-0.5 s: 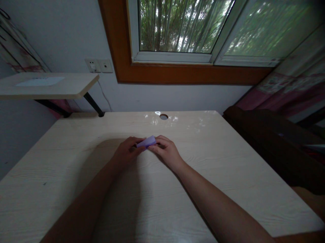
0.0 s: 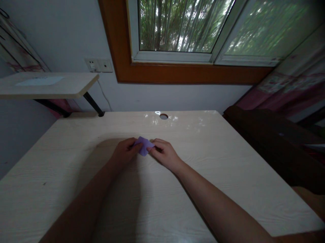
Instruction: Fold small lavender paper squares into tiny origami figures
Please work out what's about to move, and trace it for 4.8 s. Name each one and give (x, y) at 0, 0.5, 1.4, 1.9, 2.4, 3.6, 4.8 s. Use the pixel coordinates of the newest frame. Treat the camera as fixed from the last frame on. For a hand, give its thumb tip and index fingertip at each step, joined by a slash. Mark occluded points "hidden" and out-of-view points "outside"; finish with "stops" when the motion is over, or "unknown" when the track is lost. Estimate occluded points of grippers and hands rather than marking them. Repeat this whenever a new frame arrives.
left hand: (142, 144)/(141, 148) (141, 142)/(142, 144) (141, 149)/(144, 144) (142, 148)/(140, 144) (143, 148)/(144, 140) stops
right hand: (149, 148)/(150, 153) (154, 143)/(150, 137) (151, 146)/(148, 143) (150, 146)/(150, 148) (151, 145)/(153, 135) (148, 148)/(148, 140) (149, 147)/(147, 141)

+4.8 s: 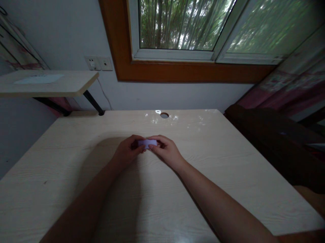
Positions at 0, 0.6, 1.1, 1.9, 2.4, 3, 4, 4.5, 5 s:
right hand: (150, 146)/(148, 140) (149, 148)/(148, 138) (149, 147)/(148, 147) (150, 144)/(149, 144) (151, 144)/(150, 142) stops

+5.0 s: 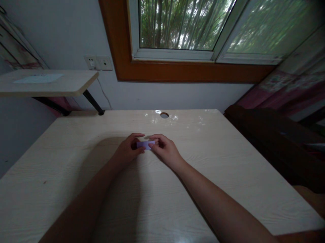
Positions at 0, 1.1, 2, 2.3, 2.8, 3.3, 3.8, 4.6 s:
lavender paper square: (146, 145) (142, 140) (145, 142) (145, 143) (145, 145) (144, 143) (148, 138) (146, 141)
left hand: (145, 149)/(144, 136) (142, 143)/(139, 134) (143, 145)/(144, 139) (143, 145)/(143, 139) (145, 148)/(144, 136) (144, 147)/(143, 135) (140, 140)/(136, 130) (142, 144)/(143, 141)
right hand: (151, 145)/(149, 139) (153, 142)/(154, 135) (152, 143)/(150, 136) (152, 143)/(150, 139) (151, 144)/(149, 140) (149, 147)/(148, 138) (152, 142)/(155, 135) (151, 145)/(152, 133)

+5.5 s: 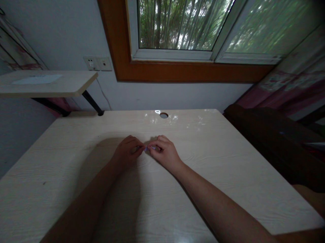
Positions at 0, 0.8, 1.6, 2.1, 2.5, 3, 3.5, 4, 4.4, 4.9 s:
left hand: (144, 148)/(144, 149) (143, 146)/(142, 147) (135, 140)/(137, 144) (144, 147)/(143, 149) (145, 150)/(144, 151) (140, 144)/(138, 146) (141, 145)/(140, 147) (145, 148)/(145, 140) (146, 152)/(148, 142) (146, 152)/(149, 139)
right hand: (149, 148)/(147, 148) (150, 145)/(149, 147) (156, 141)/(155, 143) (152, 145)/(150, 146) (149, 150)/(148, 151) (158, 141)/(156, 142) (153, 143)/(152, 146) stops

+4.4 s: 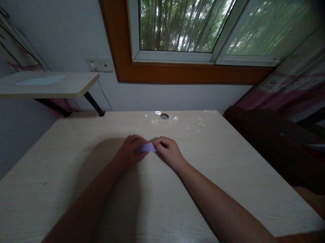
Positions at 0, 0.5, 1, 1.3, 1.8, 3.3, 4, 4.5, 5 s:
lavender paper square: (147, 147) (148, 147) (148, 147) (147, 147) (146, 144) (147, 146) (142, 143) (145, 141) (148, 142)
left hand: (147, 152)/(149, 143) (147, 153)/(149, 140) (146, 153)/(150, 141) (146, 152)/(149, 141) (147, 151)/(148, 141) (141, 143)/(143, 145) (139, 141)/(139, 141) (138, 140)/(138, 132) (144, 149)/(144, 138)
right hand: (155, 143)/(153, 146) (155, 142)/(153, 146) (155, 143)/(152, 146) (154, 142)/(152, 147) (148, 150)/(150, 147) (152, 145)/(150, 145) (155, 144)/(147, 141) (152, 145)/(149, 144) (154, 140)/(153, 144)

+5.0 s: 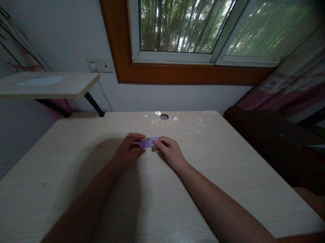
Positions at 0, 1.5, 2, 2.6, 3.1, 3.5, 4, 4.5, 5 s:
left hand: (144, 150)/(144, 138) (143, 146)/(141, 141) (143, 144)/(141, 140) (142, 145)/(141, 142) (142, 144)/(141, 141) (142, 146)/(144, 144) (142, 147)/(145, 146) stops
right hand: (154, 141)/(153, 145) (152, 145)/(150, 141) (151, 147)/(149, 138) (152, 145)/(150, 140) (151, 146)/(149, 144) (151, 146)/(148, 144) (151, 146)/(148, 145) (150, 147)/(147, 146) (150, 148)/(147, 147)

